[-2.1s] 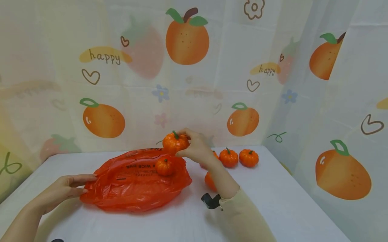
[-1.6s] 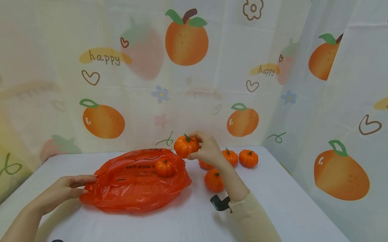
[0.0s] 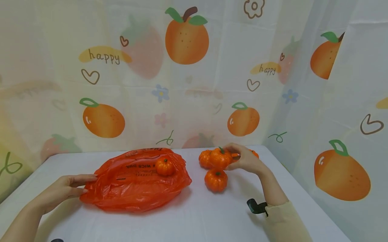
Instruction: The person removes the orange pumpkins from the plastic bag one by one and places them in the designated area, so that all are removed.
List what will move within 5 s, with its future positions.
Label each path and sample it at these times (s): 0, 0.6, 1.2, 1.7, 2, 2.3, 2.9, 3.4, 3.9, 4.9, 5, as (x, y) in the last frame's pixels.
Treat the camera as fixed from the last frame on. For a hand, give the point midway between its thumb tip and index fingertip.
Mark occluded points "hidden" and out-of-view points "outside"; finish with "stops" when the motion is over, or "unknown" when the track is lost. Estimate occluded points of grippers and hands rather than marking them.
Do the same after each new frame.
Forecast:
small orange pumpkin: (221, 159) (234, 163) (239, 171) (239, 175) stops
right hand: (219, 159) (232, 163) (238, 171) (239, 175) (238, 175) (239, 175) (239, 174) (240, 169) (237, 163) (209, 153) (205, 153)

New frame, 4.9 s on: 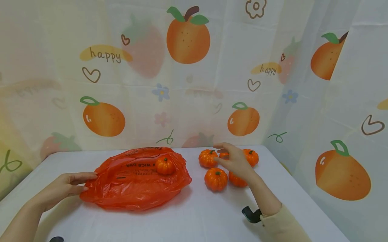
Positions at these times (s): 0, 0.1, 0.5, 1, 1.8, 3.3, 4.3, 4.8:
right hand: (210, 152) (206, 153) (190, 157) (172, 159) (158, 158) (160, 159) (159, 164) (159, 164)

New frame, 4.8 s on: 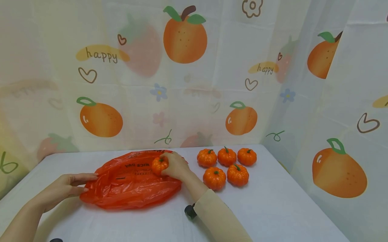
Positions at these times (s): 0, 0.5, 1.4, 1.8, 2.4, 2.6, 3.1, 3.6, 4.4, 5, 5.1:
small orange pumpkin: (161, 165) (159, 167) (157, 164) (158, 160) (162, 154) (164, 153) (173, 151) (186, 148) (203, 145) (223, 145) (227, 146)
right hand: (158, 164) (157, 165) (155, 163) (154, 159) (158, 153) (160, 152) (169, 150) (182, 147) (199, 144) (220, 144) (223, 144)

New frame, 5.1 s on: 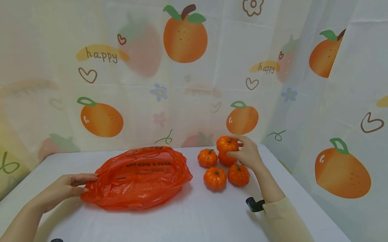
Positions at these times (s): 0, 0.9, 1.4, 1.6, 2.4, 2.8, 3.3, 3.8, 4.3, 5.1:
small orange pumpkin: (227, 146) (243, 150) (249, 153) (252, 156) (258, 165) (259, 168) (259, 171) stops
right hand: (224, 144) (239, 148) (246, 152) (249, 154) (254, 163) (255, 168) (256, 170) (256, 171) (255, 171) (254, 168)

